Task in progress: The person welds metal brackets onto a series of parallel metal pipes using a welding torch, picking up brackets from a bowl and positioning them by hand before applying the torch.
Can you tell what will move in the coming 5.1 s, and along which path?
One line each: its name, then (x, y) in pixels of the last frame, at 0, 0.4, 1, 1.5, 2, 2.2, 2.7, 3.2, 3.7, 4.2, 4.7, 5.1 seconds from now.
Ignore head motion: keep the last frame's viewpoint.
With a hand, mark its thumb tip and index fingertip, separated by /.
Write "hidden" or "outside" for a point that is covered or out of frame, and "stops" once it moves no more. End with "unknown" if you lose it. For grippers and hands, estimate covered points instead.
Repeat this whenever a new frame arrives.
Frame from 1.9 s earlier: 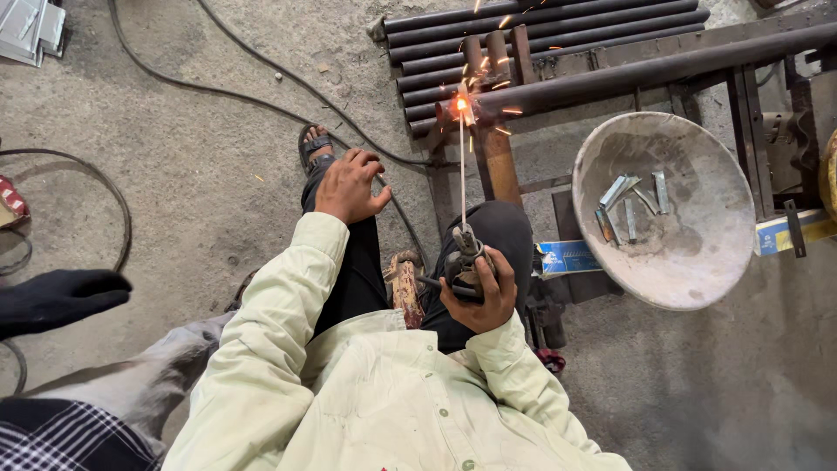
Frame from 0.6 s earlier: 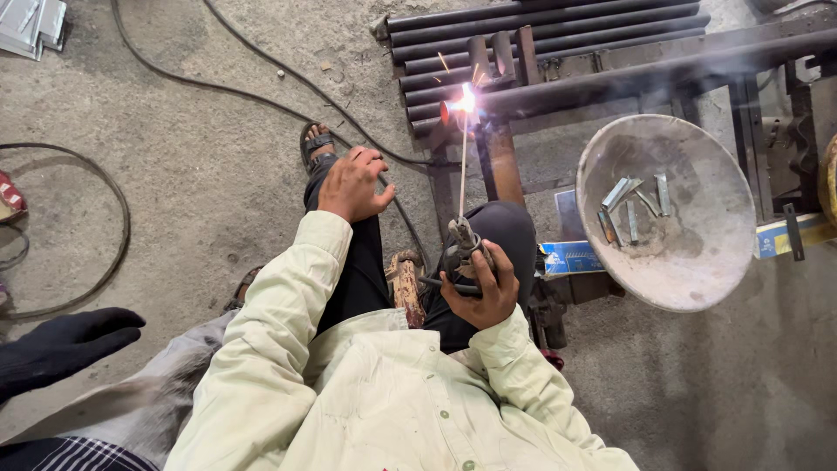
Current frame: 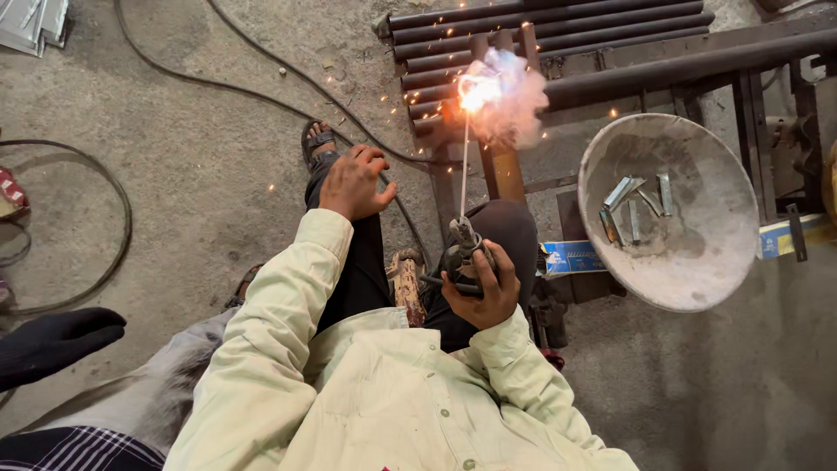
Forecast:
welding electrode holder with rod: (463, 256) (600, 237) (678, 299) (692, 314) (679, 298) (673, 296) (609, 267) (566, 241) (573, 236) (597, 222) (585, 232) (569, 239)
small silver metal bracket: (634, 221) (634, 221) (634, 221) (641, 202) (648, 181) (652, 171) (439, 146) (425, 153) (421, 139) (446, 139) (444, 152) (433, 150)
left hand: (393, 185)/(382, 168) (389, 182)/(383, 161) (627, 229)/(645, 222) (622, 222)/(642, 212) (626, 201)/(640, 195) (636, 186)/(653, 176) (438, 145)/(438, 135) (423, 166)/(425, 153) (422, 153)/(416, 144) (445, 160)/(438, 146) (436, 165)/(437, 159) (427, 166)/(421, 158)
right hand: (446, 270)/(473, 253) (618, 231)/(613, 211) (717, 324)/(695, 282) (730, 343)/(713, 297) (718, 332)/(695, 287) (714, 325)/(690, 281) (646, 280)/(621, 234) (604, 247)/(578, 212) (613, 247)/(588, 206) (634, 237)/(609, 196) (618, 246)/(593, 203) (603, 250)/(576, 212)

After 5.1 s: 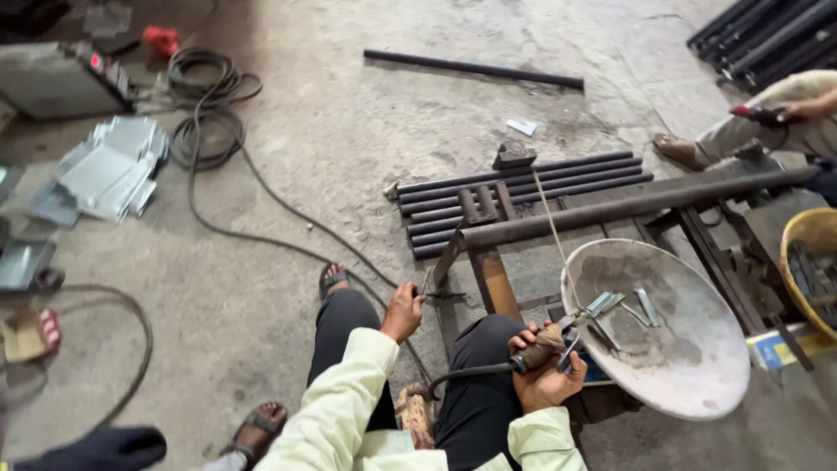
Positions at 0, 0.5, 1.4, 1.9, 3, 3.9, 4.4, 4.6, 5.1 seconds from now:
welding electrode holder with rod: (547, 345) (544, 346) (541, 340) (537, 340) (536, 341) (575, 340) (560, 323) (556, 324) (549, 324)
small silver metal bracket: (425, 283) (416, 261) (459, 254) (460, 243) stops
left hand: (421, 296)/(416, 290) (416, 274)/(410, 274) (460, 270)/(464, 271) (460, 260)/(467, 263) stops
right hand: (577, 351)/(549, 321) (575, 354)/(549, 322) (571, 347)/(542, 319) (569, 343)/(537, 321) (550, 349)/(546, 322) (538, 361)/(605, 337) (528, 341)/(580, 309) (525, 344)/(576, 312) (520, 343)/(568, 312)

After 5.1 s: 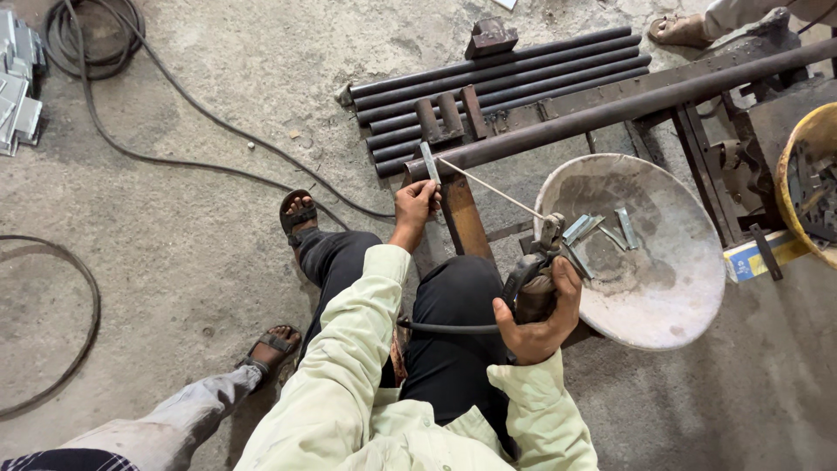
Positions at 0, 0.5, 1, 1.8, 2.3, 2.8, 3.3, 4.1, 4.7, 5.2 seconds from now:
right hand: (500, 298)/(558, 264) (496, 301)/(553, 264) (494, 301)/(552, 264) (493, 302)/(551, 267) (493, 303)/(551, 265) (493, 301)/(550, 266) (529, 289)/(575, 263) (484, 307)/(551, 275) stops

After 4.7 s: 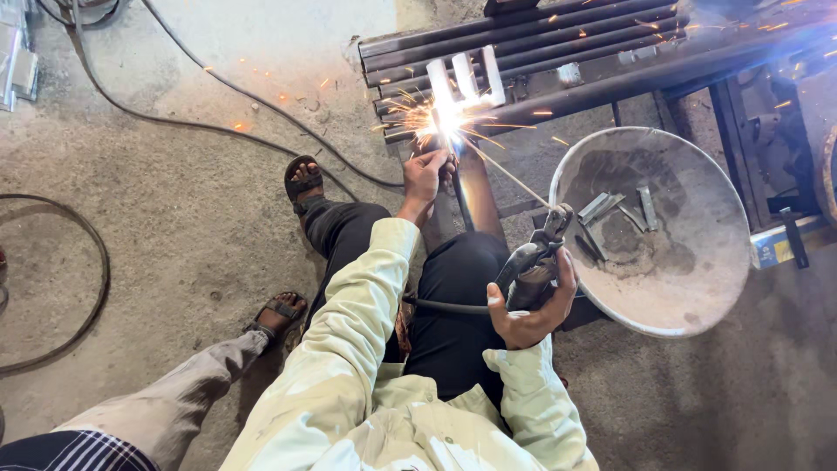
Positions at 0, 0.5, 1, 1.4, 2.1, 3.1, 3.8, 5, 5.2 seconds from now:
left hand: (444, 152)/(452, 158) (444, 151)/(451, 159) (447, 145)/(454, 156) (442, 149)/(450, 156) (442, 149)/(450, 154) (443, 147)/(450, 153) (444, 147)/(450, 157) (396, 131)/(417, 156) (391, 133)/(415, 153)

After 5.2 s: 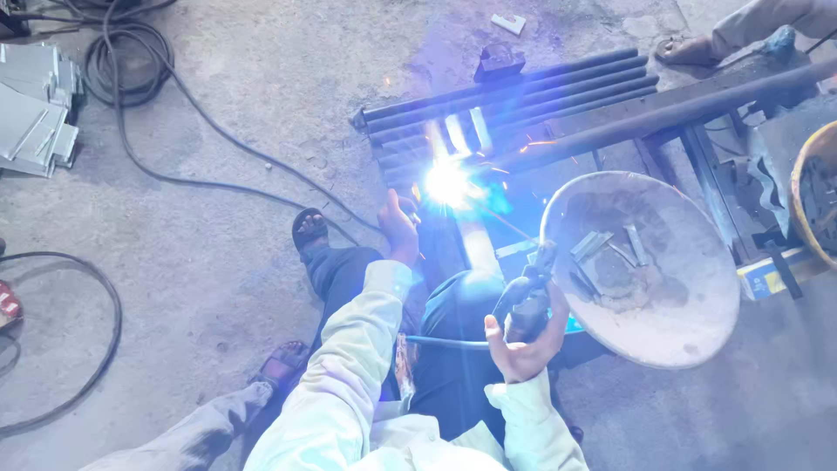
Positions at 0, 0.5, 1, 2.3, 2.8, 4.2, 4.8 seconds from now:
welding electrode holder with rod: (528, 298) (486, 315) (444, 320) (442, 313) stops
left hand: (388, 191)/(411, 208) (427, 235)/(423, 235) (430, 285)/(425, 280) (426, 280)/(421, 274) stops
right hand: (490, 319)/(548, 283) (450, 333)/(508, 310) (427, 340)/(455, 322) (426, 335)/(453, 315) stops

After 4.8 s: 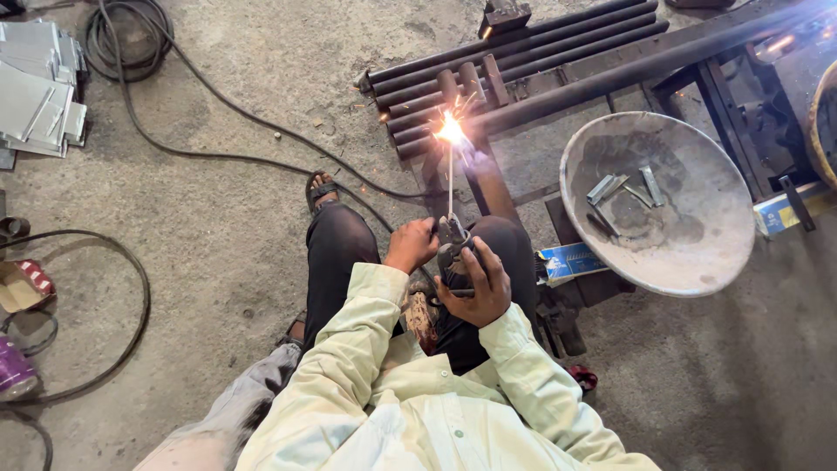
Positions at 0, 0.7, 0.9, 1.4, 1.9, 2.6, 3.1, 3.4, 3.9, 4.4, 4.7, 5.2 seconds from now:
welding electrode holder with rod: (454, 253) (454, 257) (454, 259) (454, 262) (472, 266) (725, 362) (714, 374) (706, 366) (703, 362) (702, 356) (695, 351) (691, 349)
small silver metal bracket: (604, 221) (604, 221) (604, 221) (604, 221) (604, 221) (604, 221) (596, 231) (594, 227) (589, 234) (595, 230) (601, 266) (605, 265)
left hand: (436, 235)/(430, 231) (436, 237)/(430, 233) (434, 241)/(430, 236) (433, 245)/(430, 240) (431, 247)/(428, 244) (562, 253)/(569, 244) (584, 239)/(588, 234) (585, 237)/(590, 236) (579, 239)/(604, 229) (581, 237)/(600, 224) (589, 268)/(603, 258) (602, 274)/(612, 265)
right hand: (440, 276)/(465, 250) (440, 277)/(466, 253) (439, 280)/(466, 255) (438, 284)/(465, 260) (450, 289)/(499, 266) (771, 399)/(744, 343) (749, 406)/(730, 359) (742, 395)/(721, 351) (746, 390)/(726, 343) (741, 380)/(716, 339) (736, 375)/(709, 335) (733, 374)/(709, 331)

